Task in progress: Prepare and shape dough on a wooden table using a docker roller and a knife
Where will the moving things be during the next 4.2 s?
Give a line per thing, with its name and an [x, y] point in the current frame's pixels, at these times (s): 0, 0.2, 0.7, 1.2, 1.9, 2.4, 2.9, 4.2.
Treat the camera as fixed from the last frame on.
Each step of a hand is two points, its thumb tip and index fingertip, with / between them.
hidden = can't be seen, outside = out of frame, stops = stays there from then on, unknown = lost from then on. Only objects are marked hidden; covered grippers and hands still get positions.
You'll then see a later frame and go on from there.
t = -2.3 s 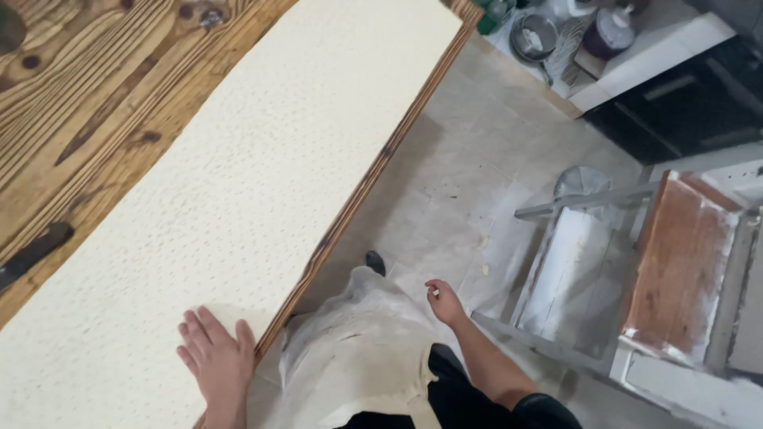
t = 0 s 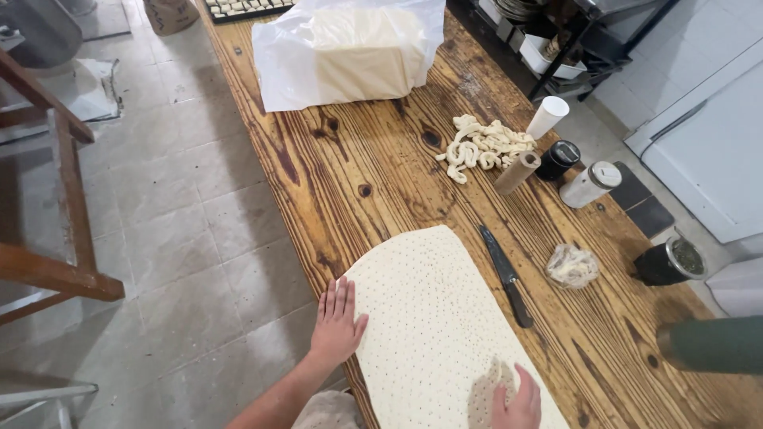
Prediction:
black kitchen knife: [505, 276] [505, 276] [502, 262] [491, 259] [470, 237] [487, 264] [546, 351] outside
left hand: [364, 312]/[349, 281] [364, 310]/[349, 281] [370, 304]/[358, 274] [444, 283]/[440, 255] [456, 263]/[450, 234] [453, 260]/[448, 234] [455, 263]/[449, 235] outside
right hand: [504, 374]/[519, 354] [508, 325]/[529, 308] [509, 299]/[518, 282] [492, 282]/[498, 268] [495, 266]/[476, 246] [509, 304]/[490, 282] [577, 408]/[551, 374] outside

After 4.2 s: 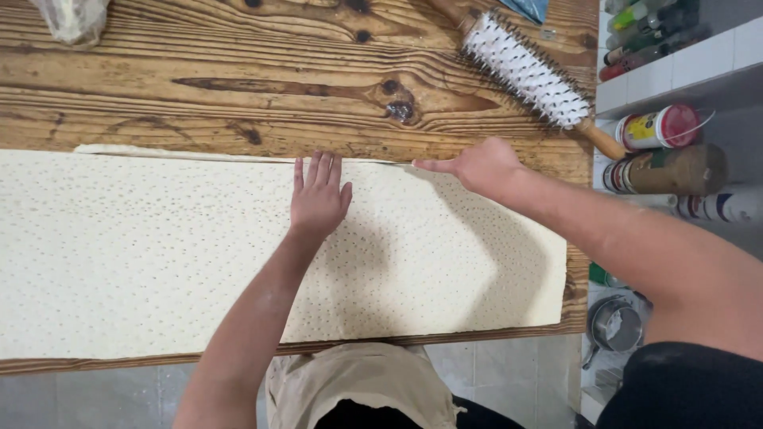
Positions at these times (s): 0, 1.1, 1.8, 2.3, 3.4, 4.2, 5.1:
black kitchen knife: [403, 164] [611, 219] [482, 260] [476, 284] [426, 252] stops
long thin dough strip: [238, 156] [238, 156] [239, 156] [236, 173] outside outside hidden
left hand: [350, 187]/[338, 157] [510, 197]/[513, 176] [320, 166]/[335, 144] [329, 176]/[332, 161] outside outside outside
right hand: [462, 166]/[423, 167] [658, 251]/[618, 222] [487, 294]/[501, 268] [429, 284]/[445, 251] outside outside unknown

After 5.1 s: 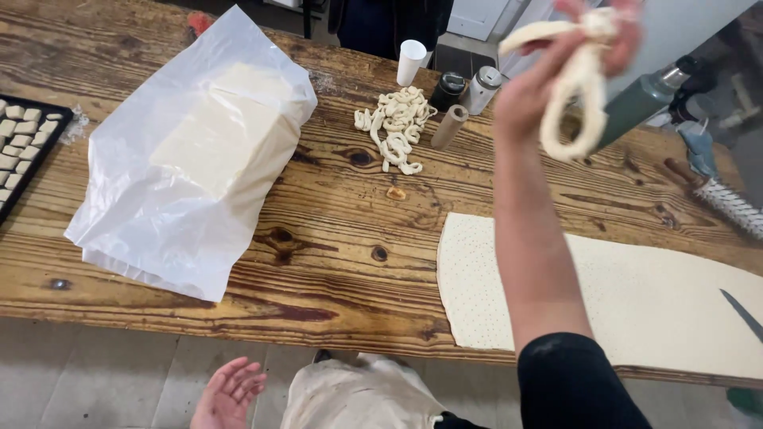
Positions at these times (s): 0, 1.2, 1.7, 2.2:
left hand: [220, 374]/[243, 361] [264, 402]/[270, 410] outside outside

